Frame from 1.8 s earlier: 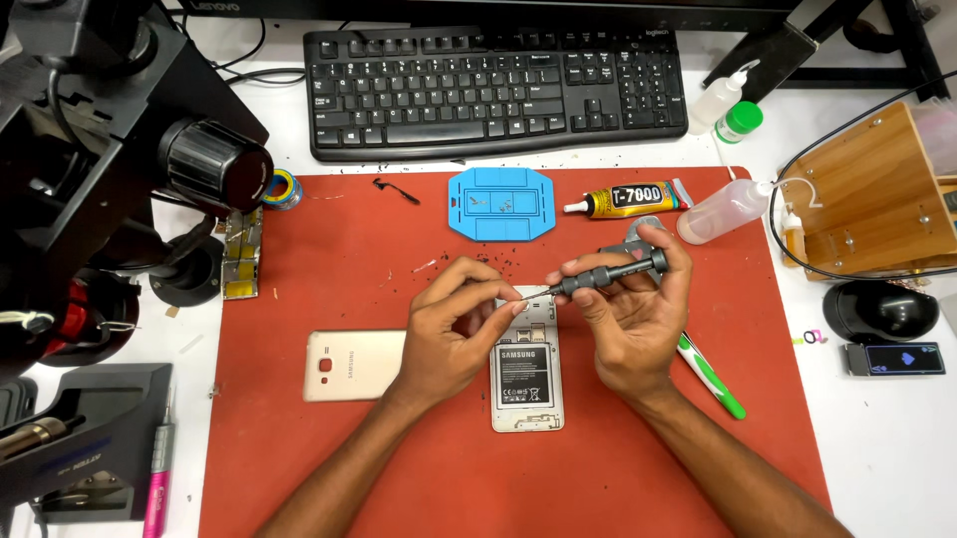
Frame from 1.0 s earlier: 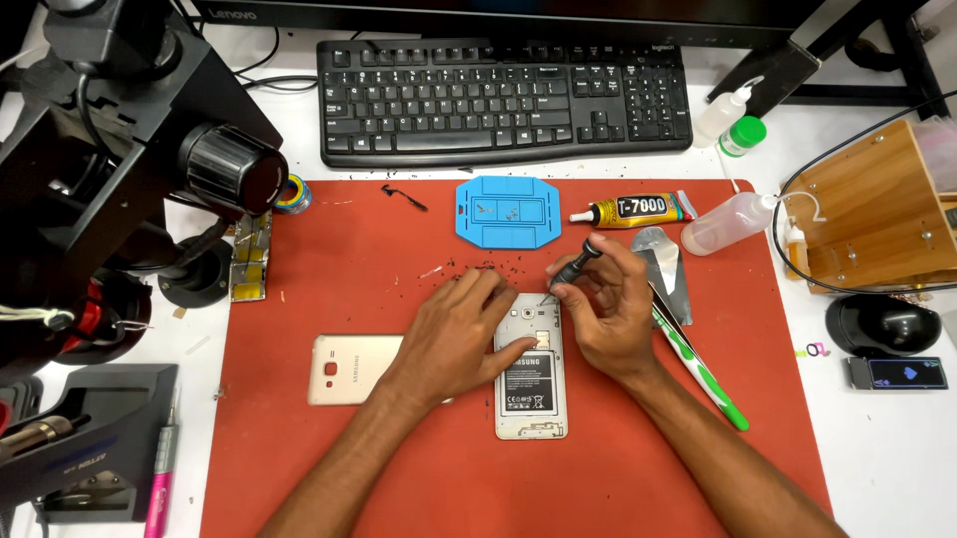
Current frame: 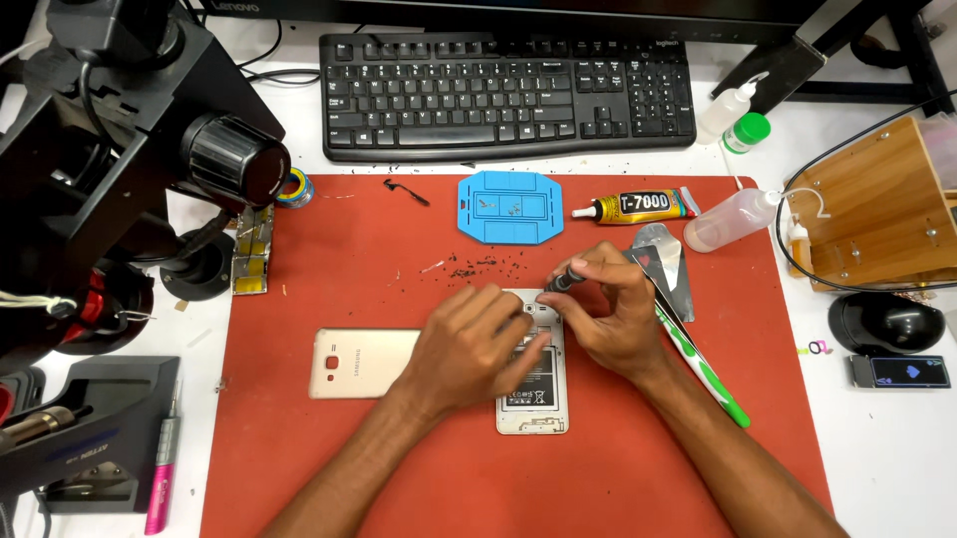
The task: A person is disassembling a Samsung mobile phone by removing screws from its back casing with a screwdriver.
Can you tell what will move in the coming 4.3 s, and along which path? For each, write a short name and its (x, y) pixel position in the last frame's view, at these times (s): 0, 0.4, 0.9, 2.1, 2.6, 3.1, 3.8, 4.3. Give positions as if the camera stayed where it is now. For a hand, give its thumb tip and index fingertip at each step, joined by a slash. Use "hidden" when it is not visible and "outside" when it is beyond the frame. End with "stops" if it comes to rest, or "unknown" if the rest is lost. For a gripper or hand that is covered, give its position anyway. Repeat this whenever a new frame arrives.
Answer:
left hand: (549, 341)/(531, 327) (551, 456)/(578, 422) (556, 436)/(570, 423) (625, 509)/(666, 495) stops

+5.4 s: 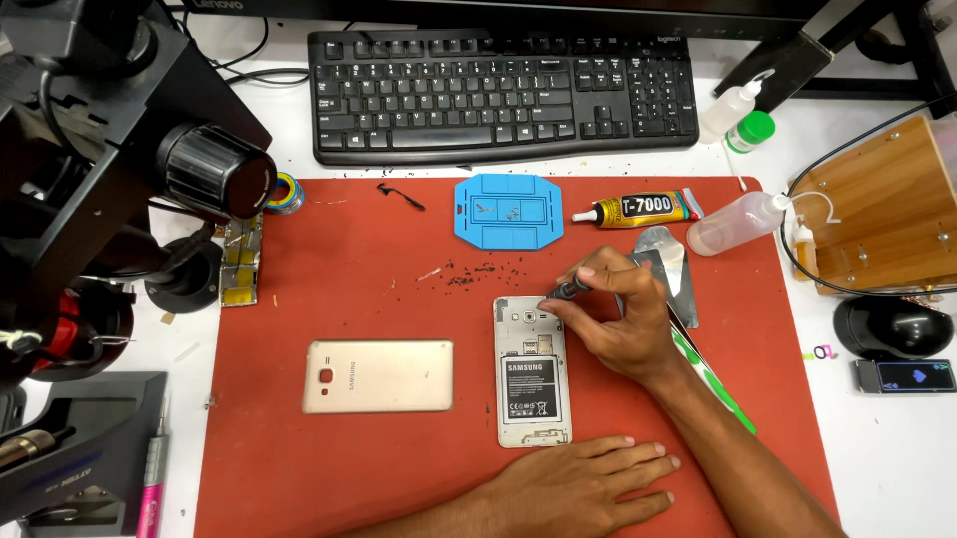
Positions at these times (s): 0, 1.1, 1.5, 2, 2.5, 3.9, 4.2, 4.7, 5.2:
dark grey precision screwdriver: (567, 288) (560, 293) (560, 292) (559, 290) (561, 291) (590, 255) (589, 255) (589, 255) (612, 265)
left hand: (623, 514)/(666, 500) (623, 511)/(667, 499) (623, 510)/(665, 498) (622, 512)/(666, 499) (624, 513)/(668, 497) (496, 214)/(502, 216) (496, 213)/(505, 216) (496, 217)/(498, 214) (526, 282)/(532, 288)
right hand: (544, 305)/(586, 274) (555, 304)/(573, 284) (564, 297)/(576, 283) (557, 297)/(573, 272) (561, 298)/(576, 278) (575, 268)/(628, 213) (574, 267)/(625, 213) (573, 267)/(625, 213) (602, 271)/(657, 215)

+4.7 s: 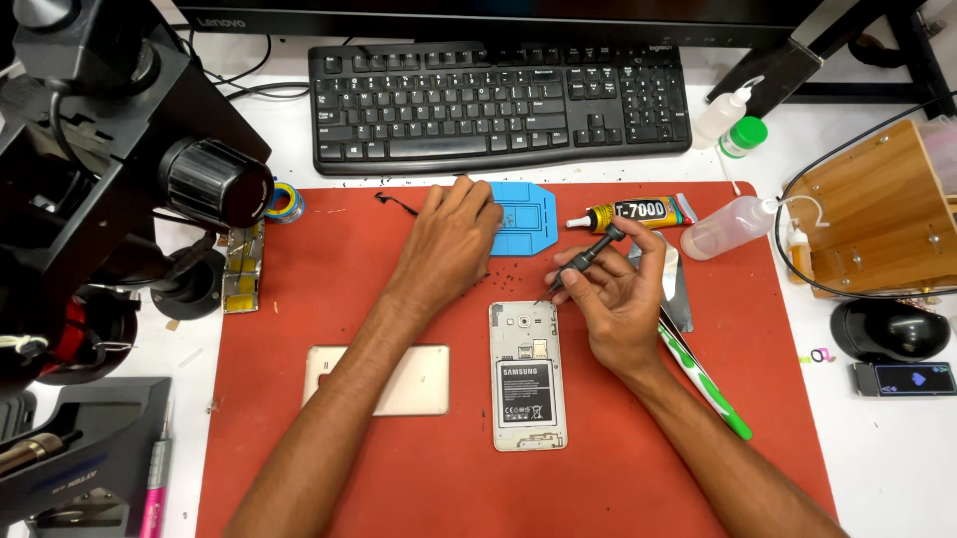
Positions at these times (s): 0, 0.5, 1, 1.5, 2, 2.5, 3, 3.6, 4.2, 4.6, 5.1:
dark grey precision screwdriver: (582, 262) (604, 271) (607, 285) (607, 289) (609, 290) (608, 290) (604, 300) (600, 320) (609, 268) (552, 281) (535, 279)
left hand: (491, 225)/(493, 222) (519, 288)/(525, 294) (516, 303)/(525, 316) (513, 303)/(523, 313) (511, 300)/(525, 309) (515, 301)/(529, 309) (513, 301)/(527, 307) (507, 297)/(523, 300) (579, 399)/(561, 397) (636, 523)/(649, 508) (623, 520)/(668, 516)
right hand: (567, 273)/(616, 220) (594, 277)/(647, 221) (593, 291)/(642, 245) (587, 297)/(643, 251) (591, 295)/(647, 256) (588, 297)/(645, 258) (578, 307)/(639, 278) (569, 319)/(626, 306) (594, 280)/(667, 237) (540, 300)/(585, 256) (525, 299)/(560, 253)

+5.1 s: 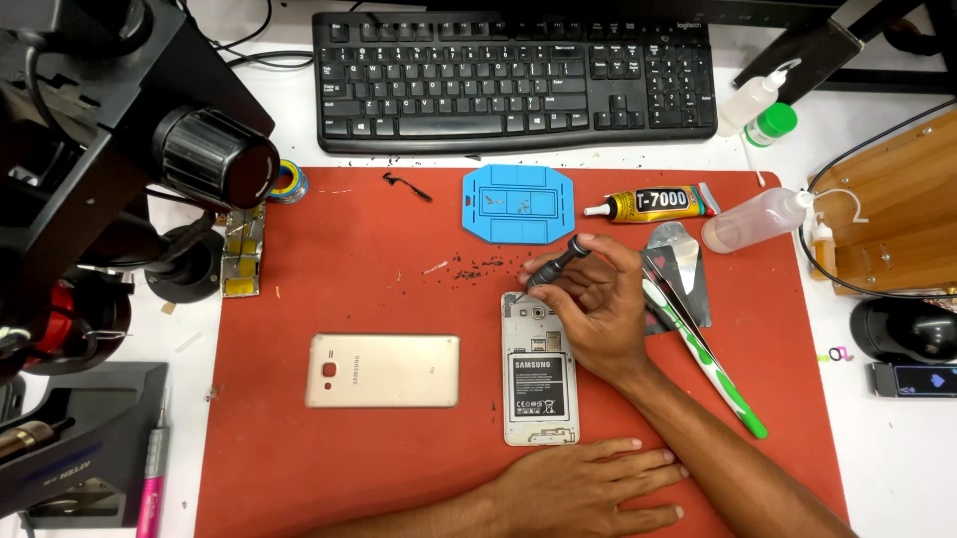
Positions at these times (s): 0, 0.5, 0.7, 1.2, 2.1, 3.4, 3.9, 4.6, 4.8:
dark grey precision screwdriver: (550, 269) (537, 279) (519, 284) (534, 285) (530, 287) (542, 278) (536, 279) (535, 283) (537, 287)
right hand: (537, 290)/(579, 243) (524, 301)/(555, 259) (516, 305)/(527, 268) (511, 308)/(545, 273) (512, 325)/(541, 273) (521, 304)/(564, 264) (537, 298)/(554, 268) (530, 303)/(552, 271) (524, 308)/(558, 278)

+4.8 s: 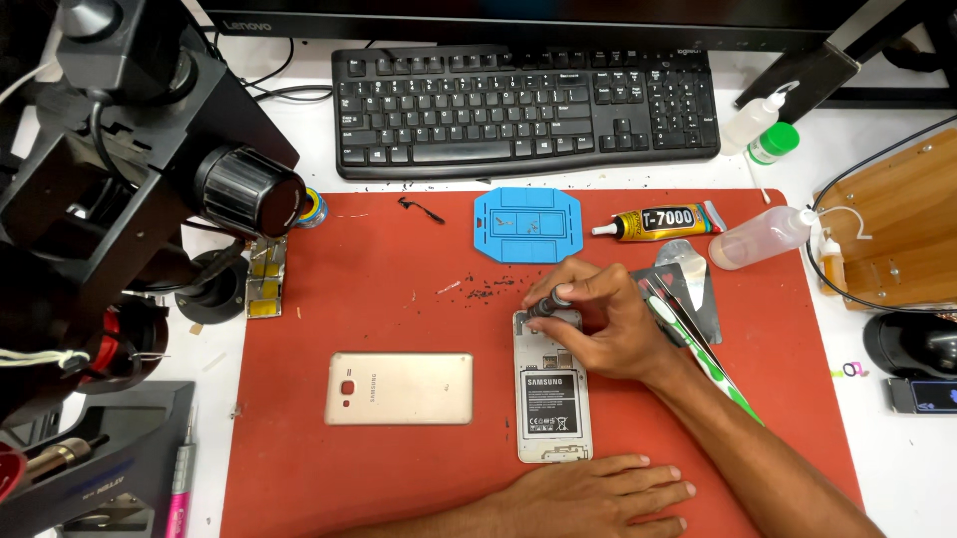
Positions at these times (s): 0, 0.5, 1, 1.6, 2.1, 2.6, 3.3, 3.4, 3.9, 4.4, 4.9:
right hand: (535, 323)/(568, 294) (539, 323)/(567, 285) (533, 324)/(565, 287) (532, 326)/(553, 304) (528, 335)/(550, 308) (529, 328)/(562, 290) (534, 325)/(566, 288) (531, 326)/(559, 282) (542, 314)/(558, 290) (540, 319)/(554, 289) (559, 309)/(556, 295)

